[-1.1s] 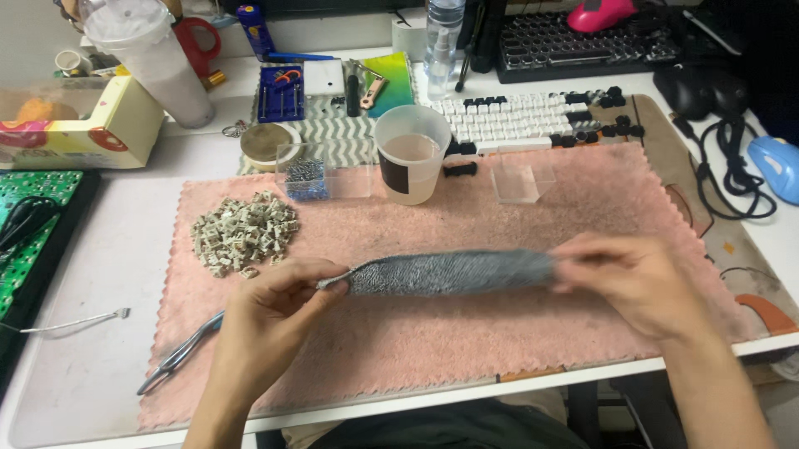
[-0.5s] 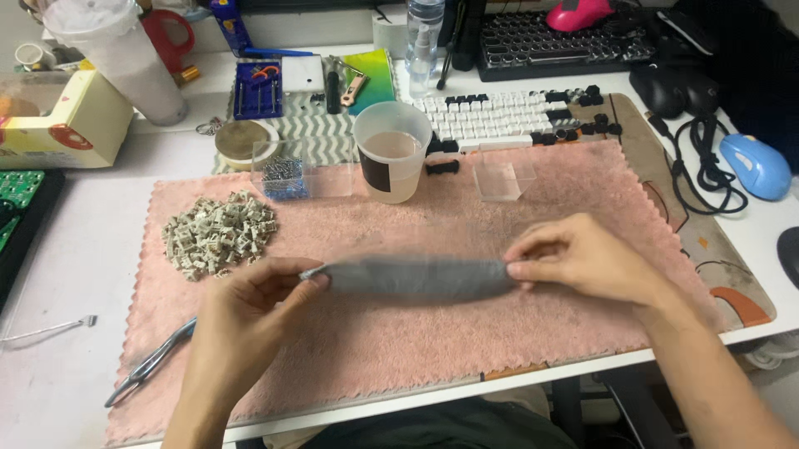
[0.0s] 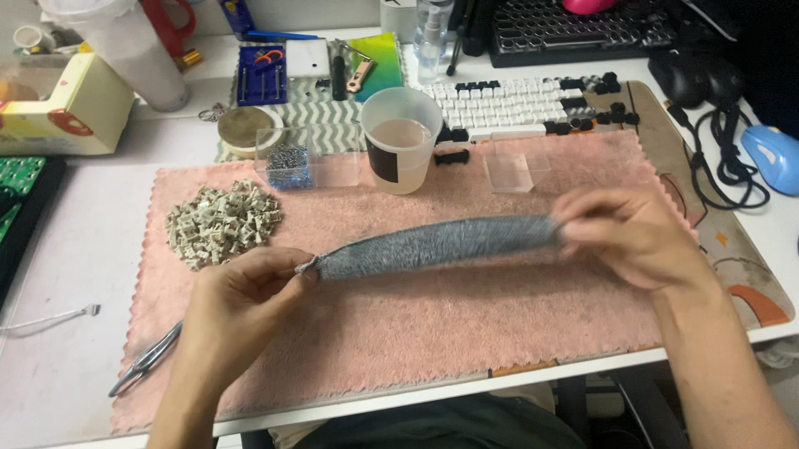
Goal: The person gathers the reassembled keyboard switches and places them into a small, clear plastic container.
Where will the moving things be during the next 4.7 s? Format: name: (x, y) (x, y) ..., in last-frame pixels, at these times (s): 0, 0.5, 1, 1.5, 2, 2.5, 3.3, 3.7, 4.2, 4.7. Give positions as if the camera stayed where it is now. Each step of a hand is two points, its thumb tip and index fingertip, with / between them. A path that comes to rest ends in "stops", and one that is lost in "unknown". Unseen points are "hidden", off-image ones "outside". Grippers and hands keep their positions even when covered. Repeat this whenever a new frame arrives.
grey cloth: (434, 244) (419, 224) (426, 241) (405, 249) (397, 239) (408, 305) (410, 258) (410, 300) (406, 252) (402, 250)
left hand: (309, 277)/(317, 267) (295, 276)/(299, 264) (297, 282)/(299, 270) (294, 275)/(294, 266) (280, 276)/(283, 267) (280, 279)/(281, 267) (283, 288)/(292, 274) (283, 290)/(283, 275) (292, 286)/(293, 277) (289, 278)/(289, 272)
right hand: (558, 245)/(548, 234) (548, 239)/(536, 228) (563, 237)/(554, 221) (556, 242)/(544, 224) (531, 252)/(522, 236) (531, 279)/(511, 264) (537, 260)/(522, 242) (536, 258)/(523, 244) (519, 241)/(509, 229) (521, 255)/(507, 239)

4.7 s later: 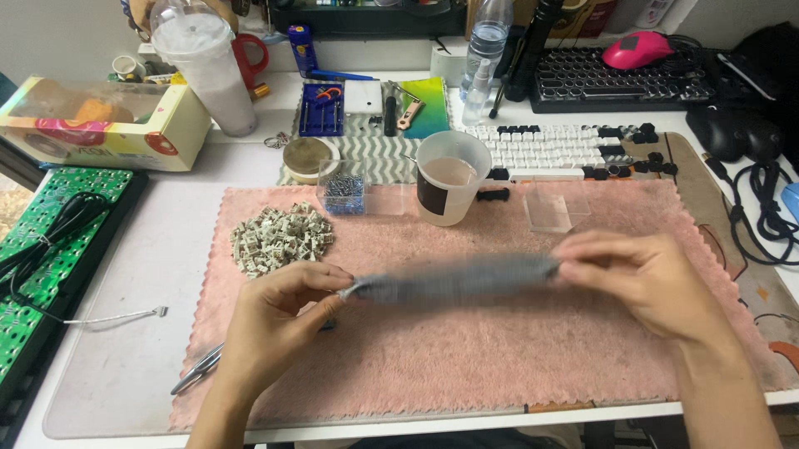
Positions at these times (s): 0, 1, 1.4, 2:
left hand: (348, 296)/(348, 291) (359, 293)/(359, 289) (365, 289)/(366, 278) (332, 282)/(335, 273)
right hand: (564, 294)/(551, 277) (577, 270)/(569, 248) (563, 272)/(560, 250) (597, 278)/(595, 258)

